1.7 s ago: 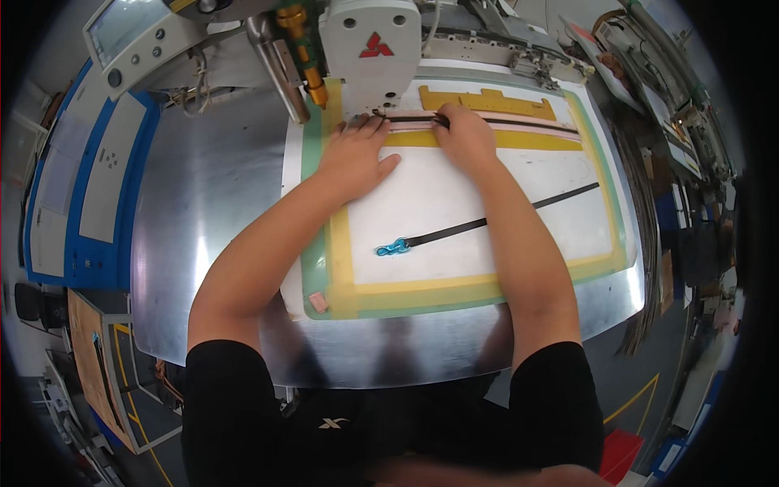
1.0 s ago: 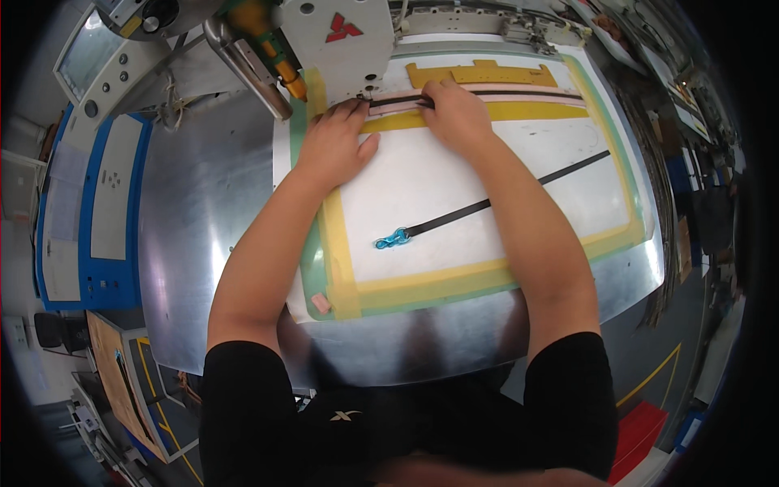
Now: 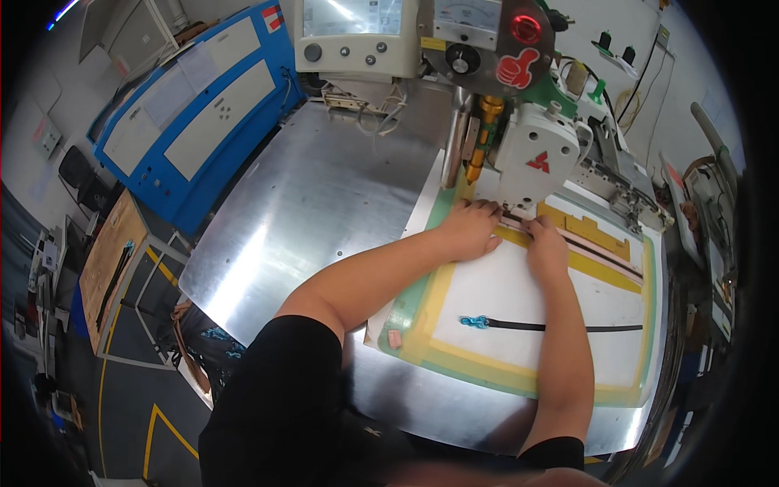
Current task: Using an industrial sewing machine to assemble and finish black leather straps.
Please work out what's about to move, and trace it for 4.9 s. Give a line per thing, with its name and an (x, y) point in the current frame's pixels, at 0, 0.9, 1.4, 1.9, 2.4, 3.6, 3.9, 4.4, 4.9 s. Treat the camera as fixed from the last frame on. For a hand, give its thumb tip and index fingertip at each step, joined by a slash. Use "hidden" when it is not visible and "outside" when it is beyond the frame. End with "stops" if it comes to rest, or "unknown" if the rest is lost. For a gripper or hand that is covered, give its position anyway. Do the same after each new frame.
black leather strap with blue clasp: (572, 245) (572, 241) (575, 241) (578, 241) (545, 228) (525, 220) (527, 222) (523, 219) (519, 217)
left hand: (496, 240)/(497, 210) (501, 240)/(498, 211) (501, 240)/(497, 210) (497, 241)/(495, 209) (494, 239)/(485, 207) (491, 239)/(489, 207) (493, 240)/(493, 208) (494, 238)/(491, 209) (512, 246)/(503, 213)
right hand: (537, 240)/(527, 226) (539, 241)/(527, 224) (546, 236)/(536, 225) (553, 242)/(543, 228) (552, 242)/(540, 229) (547, 244)/(537, 230) (544, 245)/(532, 232) (571, 255)/(561, 240) (569, 252)/(559, 239)

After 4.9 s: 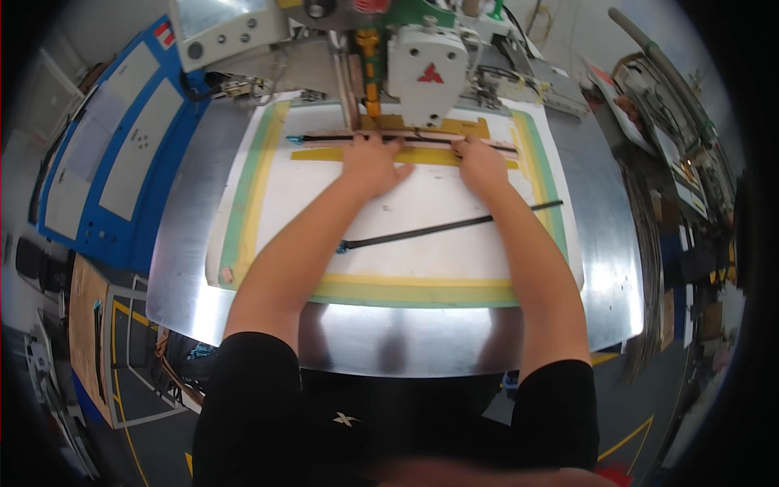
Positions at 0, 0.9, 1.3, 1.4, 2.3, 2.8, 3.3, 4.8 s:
black leather strap with blue clasp: (405, 139) (378, 138) (366, 138) (365, 138) (339, 138) (327, 138) (321, 139) (290, 197)
left hand: (405, 167)/(389, 141) (428, 171)/(412, 145) (430, 172)/(413, 146) (429, 171)/(412, 146) (425, 172)/(410, 144) (418, 172)/(405, 140) (382, 170)/(363, 142) (168, 260)/(168, 280)
right hand: (469, 157)/(457, 148) (502, 161)/(488, 150) (494, 159)/(480, 149) (491, 158)/(477, 149) (467, 158)/(450, 146) (454, 164)/(439, 150) (452, 165)/(441, 153) (444, 173)/(444, 159)

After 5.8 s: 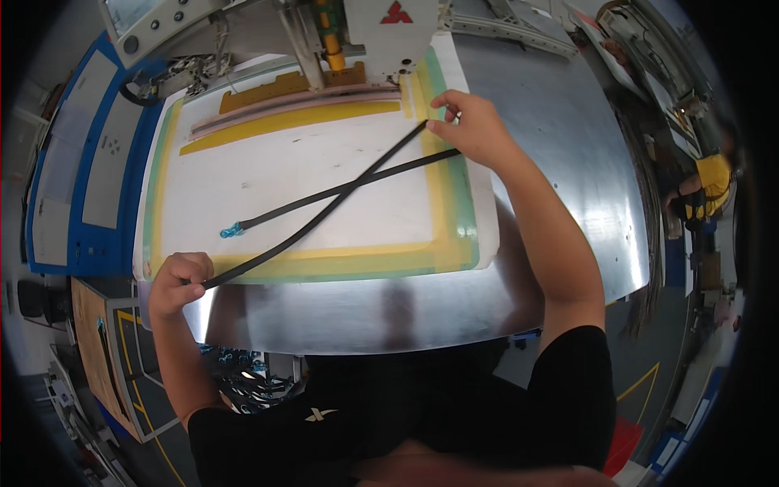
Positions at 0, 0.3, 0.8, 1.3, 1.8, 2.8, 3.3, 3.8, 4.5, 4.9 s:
black leather strap with blue clasp: (326, 212) (374, 134) (498, 175) (455, 188) (479, 178) (507, 155) (502, 131) (512, 137) (531, 137) (546, 143)
black thread snips: (453, 116) (469, 132) (592, 121) (566, 136) (551, 158) (589, 153) (578, 140) (607, 143) (641, 146) (666, 160)
left hand: (201, 293)/(191, 294) (284, 207)/(293, 221) (453, 316)/(445, 305) (458, 310)/(454, 295) (462, 285)/(466, 269) (452, 284)/(449, 271) (431, 261)/(434, 250) (422, 305)/(429, 295) (407, 337)/(405, 331) (392, 358)/(396, 352)
right hand: (427, 121)/(432, 114) (435, 122)/(420, 147) (557, 113)/(536, 88) (519, 144)/(505, 98) (501, 185)/(497, 131) (539, 177)/(548, 62) (536, 151)/(508, 102) (557, 141)/(548, 119) (600, 125)/(594, 93) (633, 129)/(630, 93)

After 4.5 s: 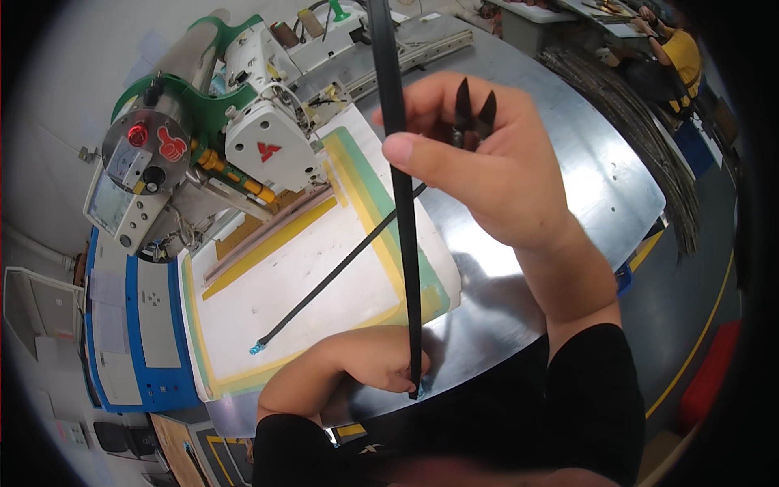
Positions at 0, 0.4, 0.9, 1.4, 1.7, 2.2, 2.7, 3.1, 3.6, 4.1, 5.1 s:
black leather strap with blue clasp: (402, 183) (418, 177) (416, 184) (418, 183) (427, 178) (680, 297) (689, 296) (652, 258) hidden hidden hidden
black thread snips: (472, 119) (502, 110) (496, 112) (500, 109) (520, 87) hidden (702, 260) (678, 273) (668, 292) (641, 228) (308, 286)
left hand: (409, 388)/(409, 383) (408, 408)/(413, 402) (409, 407)/(413, 401) (408, 405)/(414, 399) (422, 412)/(417, 396) (360, 467)/(387, 447) (315, 467)/(345, 458) (310, 486)/(341, 481) outside outside (282, 287)/(283, 279)
right hand: (391, 154)/(378, 124) (411, 133)/(396, 93) (409, 140)/(402, 90) (412, 135)/(405, 86) (436, 97)/(427, 49) unknown

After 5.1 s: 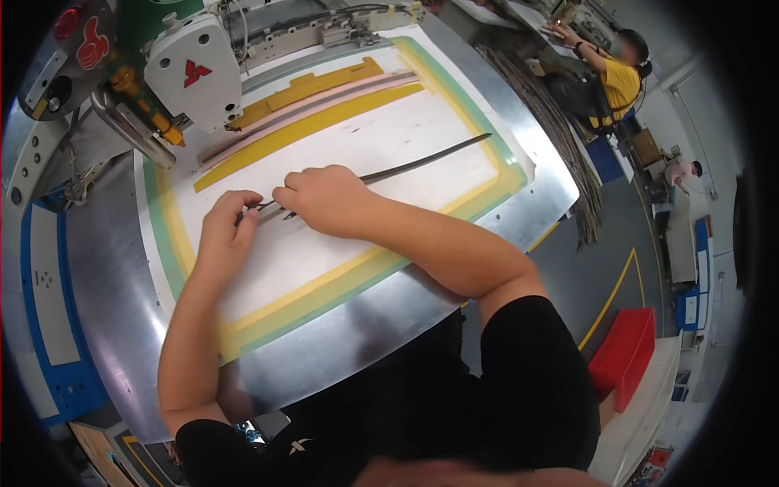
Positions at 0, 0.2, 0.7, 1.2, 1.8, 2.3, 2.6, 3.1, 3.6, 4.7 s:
black leather strap with blue clasp: (377, 175) (375, 174) (356, 174) (370, 159) (336, 115) (338, 102) (340, 101) (339, 101) (356, 92) (334, 109)
black thread snips: (290, 214) (293, 211) (310, 208) (312, 203) (292, 139) (284, 136) hidden hidden hidden hidden
left hand: (255, 215)/(256, 205) (271, 214)/(268, 204) (271, 212)/(265, 201) (264, 182)/(256, 180) (247, 158)/(238, 149) (239, 159)/(245, 144) (239, 160)/(246, 145) (239, 160)/(245, 144) (241, 161)/(249, 142) (236, 160)/(242, 143)
right hand: (300, 209)/(292, 204) (303, 205)/(294, 200) (312, 192)/(289, 186) (316, 193)/(292, 189) (295, 135)/(274, 138) (288, 128)/(266, 134) (282, 129)/(266, 136) (280, 131)/(263, 138) (266, 130)/(275, 110) (430, 78)/(447, 58)

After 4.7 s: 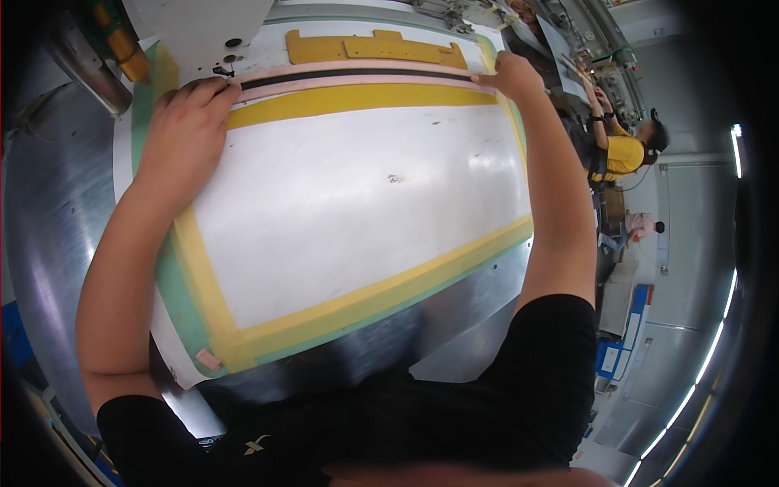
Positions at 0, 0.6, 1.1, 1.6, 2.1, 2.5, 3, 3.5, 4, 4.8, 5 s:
black leather strap with blue clasp: (353, 72) (360, 73) (354, 75) (362, 71) (365, 69) (367, 68) stops
black thread snips: hidden hidden hidden (283, 103) (277, 103) (273, 103) (268, 108) (272, 106) (268, 103) hidden hidden
left hand: (214, 113)/(229, 89) (215, 119)/(234, 88) (226, 113)/(237, 85) (230, 121)/(230, 105) (231, 130)/(228, 108) (231, 128)/(223, 89) (233, 125)/(224, 87) (237, 123)/(226, 86) (245, 120)/(228, 91) (242, 119)/(234, 87) (234, 120)/(228, 89)
right hand: (474, 82)/(499, 69) (493, 86)/(496, 82) (427, 75)/(437, 77) (283, 100)/(277, 85) (279, 105)/(275, 91) (279, 106)/(271, 90) (277, 109)/(267, 91) (278, 107)/(268, 86) (279, 103)/(269, 90) (302, 90)/(289, 82) (294, 91)/(280, 83)

